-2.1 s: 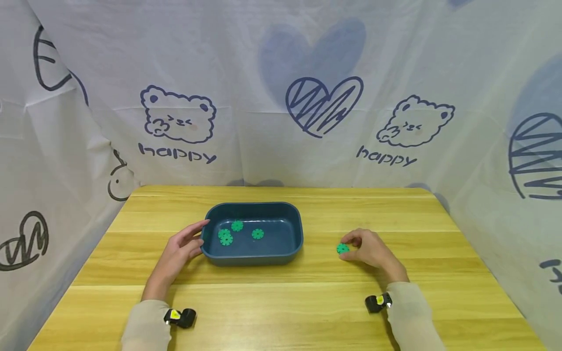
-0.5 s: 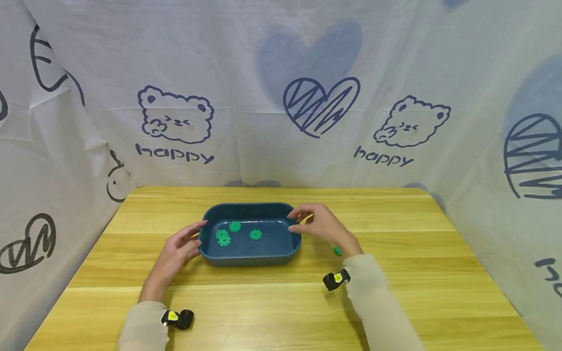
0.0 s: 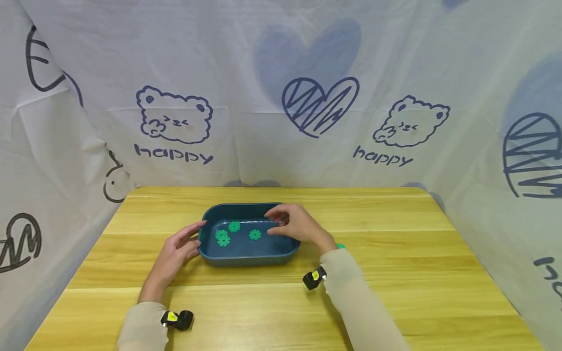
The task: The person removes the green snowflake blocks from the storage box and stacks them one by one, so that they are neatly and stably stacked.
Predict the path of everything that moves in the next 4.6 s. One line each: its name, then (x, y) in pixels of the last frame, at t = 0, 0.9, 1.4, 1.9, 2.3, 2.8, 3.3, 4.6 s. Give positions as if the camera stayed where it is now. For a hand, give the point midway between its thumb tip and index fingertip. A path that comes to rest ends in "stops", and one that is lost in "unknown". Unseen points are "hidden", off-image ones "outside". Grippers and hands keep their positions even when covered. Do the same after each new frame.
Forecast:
green snowflake block: (255, 235) (255, 235) (254, 238) (254, 239) (254, 238) (253, 236) (256, 231) (329, 236)
right hand: (266, 223) (253, 230) (252, 235) (252, 236) (251, 236) (251, 235) (255, 230) (323, 235)

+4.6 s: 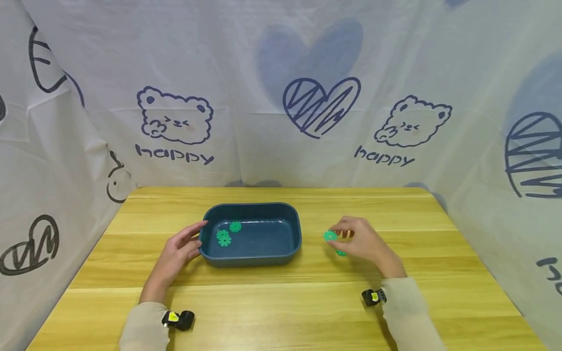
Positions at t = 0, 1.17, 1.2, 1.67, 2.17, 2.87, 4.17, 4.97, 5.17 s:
green snowflake block: (330, 237) (342, 247) stops
right hand: (324, 235) (335, 244) stops

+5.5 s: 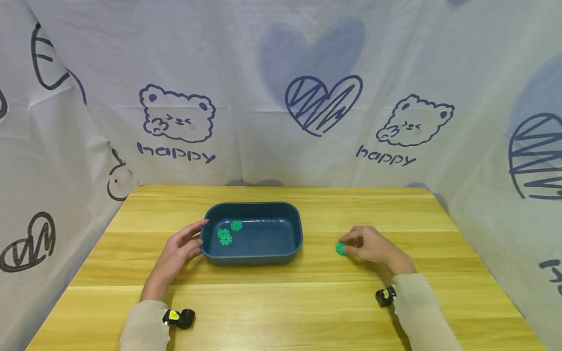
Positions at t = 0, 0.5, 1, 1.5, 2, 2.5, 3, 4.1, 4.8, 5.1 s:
right hand: (336, 242) (335, 243) (335, 244) (324, 226) (288, 221) (263, 227) (246, 231) (226, 239) stops

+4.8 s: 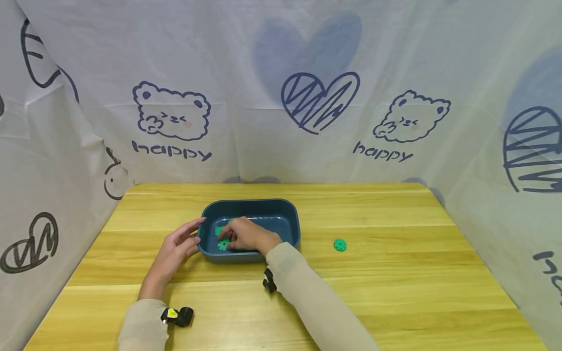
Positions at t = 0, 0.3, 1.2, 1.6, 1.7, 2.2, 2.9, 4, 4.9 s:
green snowflake block: (223, 245) (224, 246) (225, 245) (225, 242) (227, 238) (243, 230) (283, 222) (331, 232) (340, 240)
right hand: (223, 240) (224, 242) (225, 242) (224, 239) (226, 236) (242, 228) (279, 222) (324, 230) (333, 237)

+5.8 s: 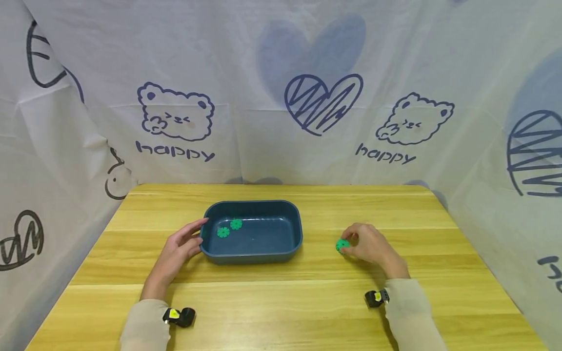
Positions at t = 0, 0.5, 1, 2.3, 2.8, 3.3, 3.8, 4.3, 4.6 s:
right hand: (336, 242) (334, 243) (335, 243) (334, 244) (332, 229) (302, 219) (272, 217) (252, 218) (242, 220)

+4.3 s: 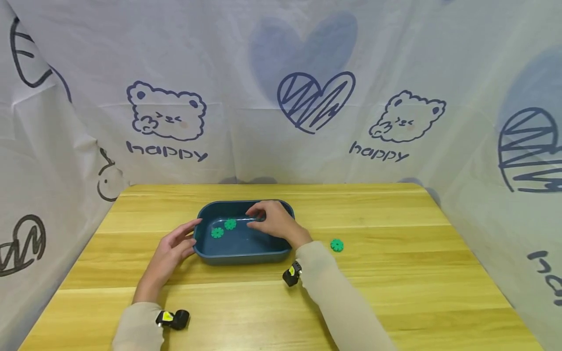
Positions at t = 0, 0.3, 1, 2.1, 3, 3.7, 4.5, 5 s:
green snowflake block: (230, 224) (230, 224) (230, 224) (232, 239) (235, 234) (244, 226) (288, 221) (311, 224)
right hand: (247, 218) (236, 220) (228, 224) (231, 235) (234, 231) (244, 225) (284, 220) (307, 221)

